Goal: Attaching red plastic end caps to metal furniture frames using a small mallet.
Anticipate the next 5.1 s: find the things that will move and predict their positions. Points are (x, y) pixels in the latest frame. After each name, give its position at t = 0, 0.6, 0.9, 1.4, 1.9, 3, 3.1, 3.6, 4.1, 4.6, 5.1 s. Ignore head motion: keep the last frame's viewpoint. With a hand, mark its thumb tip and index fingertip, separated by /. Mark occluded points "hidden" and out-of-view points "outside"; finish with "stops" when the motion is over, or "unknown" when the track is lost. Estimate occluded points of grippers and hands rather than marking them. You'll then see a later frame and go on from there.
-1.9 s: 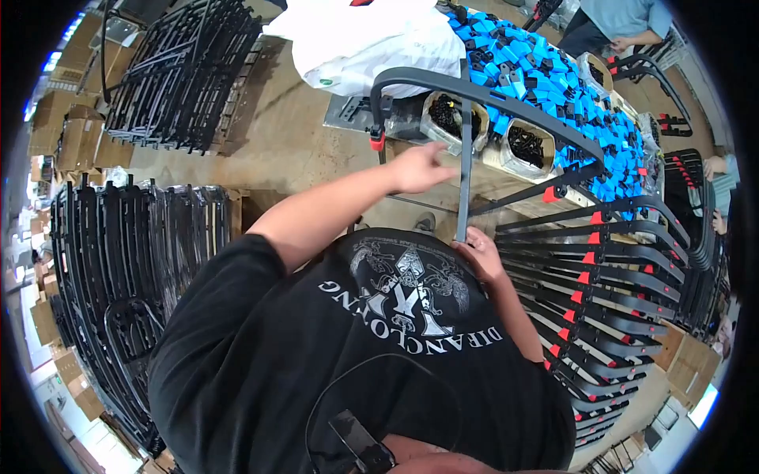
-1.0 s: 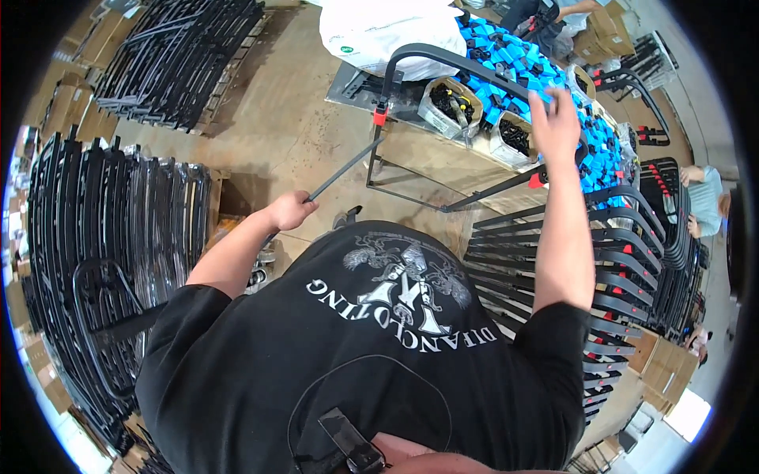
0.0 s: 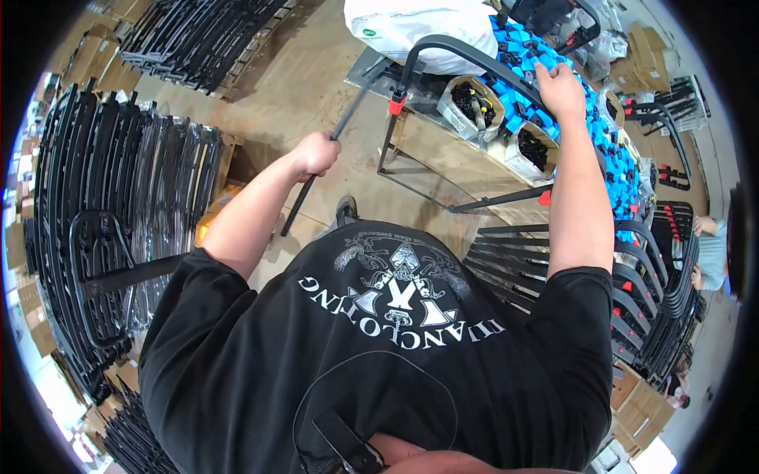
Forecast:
flat dark metal bar: (331, 140) (311, 158) (334, 140) (345, 144) (345, 142) (327, 110) (331, 110) (360, 82) (365, 82) (364, 82) (364, 66)
black U-shaped metal frame with red clips: (500, 70) (501, 70) (501, 70) (500, 72) (499, 72) (501, 90) (501, 92) (507, 102) stops
left hand: (339, 150)/(337, 152) (325, 158)/(324, 160) (340, 153)/(337, 155) (347, 158)/(346, 157) (352, 158)/(348, 154) (319, 135)/(311, 133) (320, 133)/(312, 131) (354, 91)/(357, 84) (356, 86)/(356, 81) (354, 90)/(355, 84) (357, 72)/(364, 66)
right hand: (538, 66)/(554, 78) (536, 65)/(551, 77) (536, 68)/(551, 80) (535, 68)/(550, 77) (535, 68)/(550, 79) (545, 79)/(560, 95) (544, 79)/(559, 94) (543, 78)/(558, 95) (542, 79)/(557, 97) (544, 81)/(557, 98) (541, 75)/(555, 92)

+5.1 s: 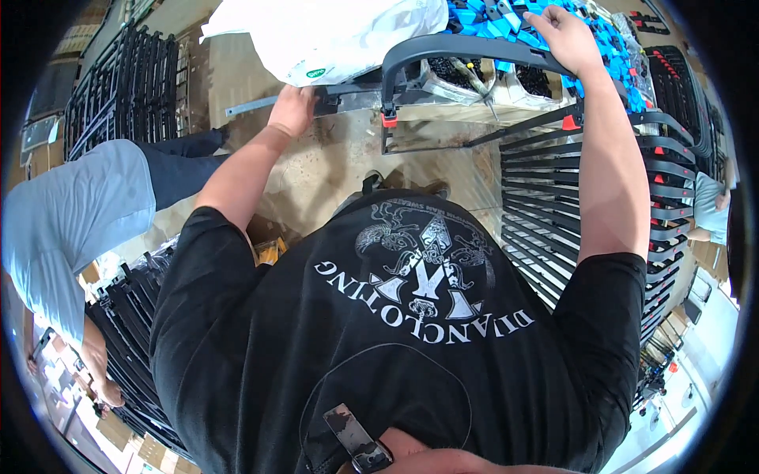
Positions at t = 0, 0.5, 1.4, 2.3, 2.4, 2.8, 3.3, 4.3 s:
flat dark metal bar: (318, 92) (293, 118) (480, 143) (609, 65) (603, 58) (605, 43) stops
left hand: (315, 101)/(316, 90) (294, 124)/(294, 114) (435, 162)/(423, 153) (514, 154)/(506, 151) (493, 154)/(486, 155) (417, 183)/(418, 187) (405, 140)/(397, 141) (404, 143)/(405, 133)
right hand: (529, 16)/(547, 27) (531, 15)/(548, 29) (525, 183)/(532, 184) (598, 81)/(594, 88) (592, 79)/(588, 86) (555, 142)/(554, 145) (490, 132)/(482, 126) (418, 126)/(401, 131)

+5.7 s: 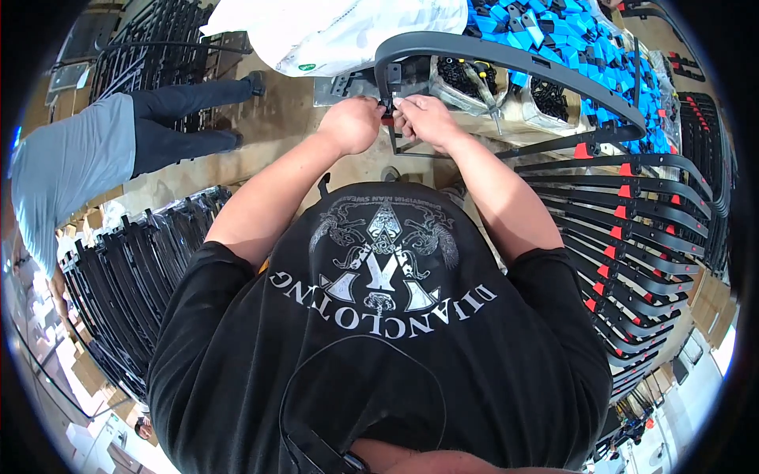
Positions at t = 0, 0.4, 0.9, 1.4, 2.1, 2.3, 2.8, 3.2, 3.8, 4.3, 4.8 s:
silver ratchet wrench: (487, 96) (487, 96) (487, 96) (487, 96) (479, 121) (452, 132) (485, 136) (475, 153) (454, 172) (435, 158) (395, 146)
yellow and black T-handle hex key: (476, 71) (476, 71) (476, 71) (476, 71) (457, 86) (426, 109) (397, 120) (340, 115) (354, 105) stops
left hand: (379, 111)/(372, 119) (379, 110)/(371, 116) (379, 110)/(372, 116) (378, 110)/(370, 116) (393, 126)/(382, 123) (433, 123)/(426, 104) (397, 131)/(391, 117) (336, 109)/(335, 111) (353, 96)/(352, 97) (357, 97)/(357, 100) (359, 100)/(356, 109)
right hand: (395, 105)/(395, 115) (395, 100)/(394, 121) (394, 100)/(393, 109) (393, 96)/(386, 113) (468, 118)/(465, 107) (448, 146)/(439, 128) (474, 150)/(470, 137) (464, 162)/(468, 162) (441, 179)/(445, 182) (420, 160)/(423, 162) (387, 134)/(391, 134)

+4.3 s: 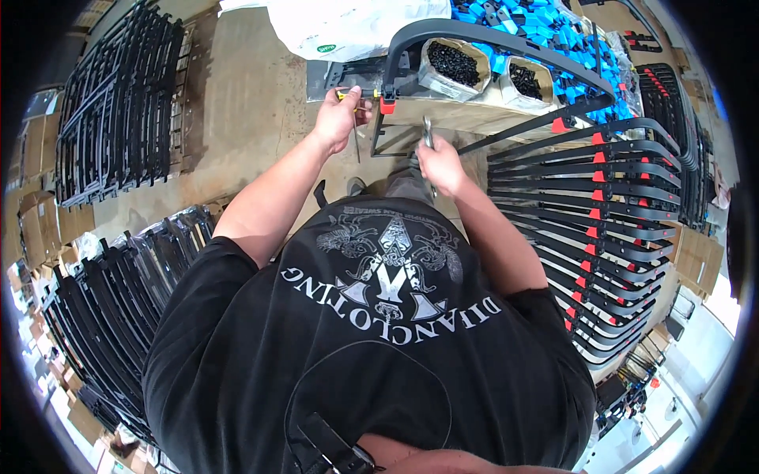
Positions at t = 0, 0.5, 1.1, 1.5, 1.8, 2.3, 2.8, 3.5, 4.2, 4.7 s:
silver ratchet wrench: (429, 142) (394, 132) (394, 118) (395, 130) (395, 138) (400, 119) (400, 133) (404, 134) (394, 128) (396, 119)
right hand: (415, 146)/(417, 148) (385, 122)/(388, 123) (381, 128)/(384, 130) (381, 111)/(380, 121) (389, 114)/(389, 121) (390, 122)/(395, 122) (382, 122)/(382, 131) (389, 130)/(391, 131) (382, 133)/(385, 138) (389, 130)/(399, 121)

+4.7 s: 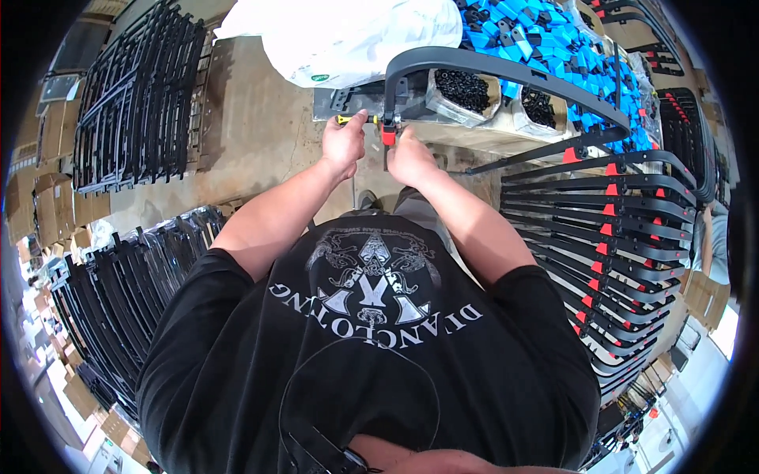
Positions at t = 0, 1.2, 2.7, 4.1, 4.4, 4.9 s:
silver ratchet wrench: (401, 145) (441, 159) (544, 168) (562, 190) (571, 177) (577, 189)
yellow and black T-handle hex key: (353, 120) (358, 119) (580, 177) (577, 152) stops
left hand: (366, 112)/(357, 122) (380, 127)/(373, 132) (548, 164)/(540, 146) (559, 171)/(553, 169) (570, 180)/(560, 182) (575, 168)/(569, 172)
right hand: (393, 154)/(405, 145) (429, 165)/(430, 161) (578, 174)/(568, 173) (582, 143)/(571, 153) stops

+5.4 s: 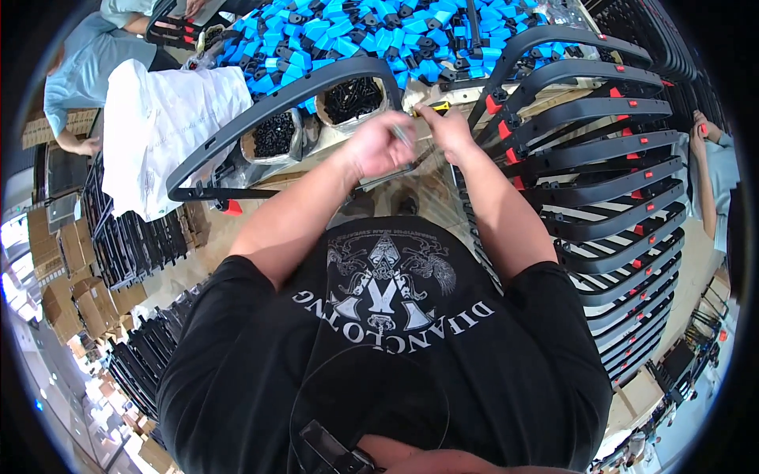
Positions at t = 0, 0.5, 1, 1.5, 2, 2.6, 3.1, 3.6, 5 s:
black U-shaped metal frame with red clips: (275, 102) (275, 102) (275, 102) (275, 102) (275, 102) (275, 102) (275, 102) (275, 102) (282, 117)
silver ratchet wrench: (402, 139) (408, 158) (410, 164) (412, 163) (402, 163) (270, 154) stops
yellow and black T-handle hex key: (434, 109) (434, 109) (436, 109) (436, 110) (432, 107) (433, 105) (339, 159) (283, 121) hidden
left hand: (416, 139)/(418, 148) (417, 156)/(411, 161) (418, 148)/(410, 156) (417, 155)/(406, 158) (411, 151)/(404, 153) (279, 158)/(270, 147) (287, 224)/(287, 216) (257, 231)/(255, 224) (234, 198)/(233, 206)
right hand: (418, 106)/(427, 118) (416, 107)/(433, 115) (417, 106)/(432, 113) (419, 142)/(430, 147) (440, 144)/(444, 151) (424, 114)/(433, 98) (325, 166)/(327, 153) (344, 172)/(351, 166) (393, 121)/(406, 129)

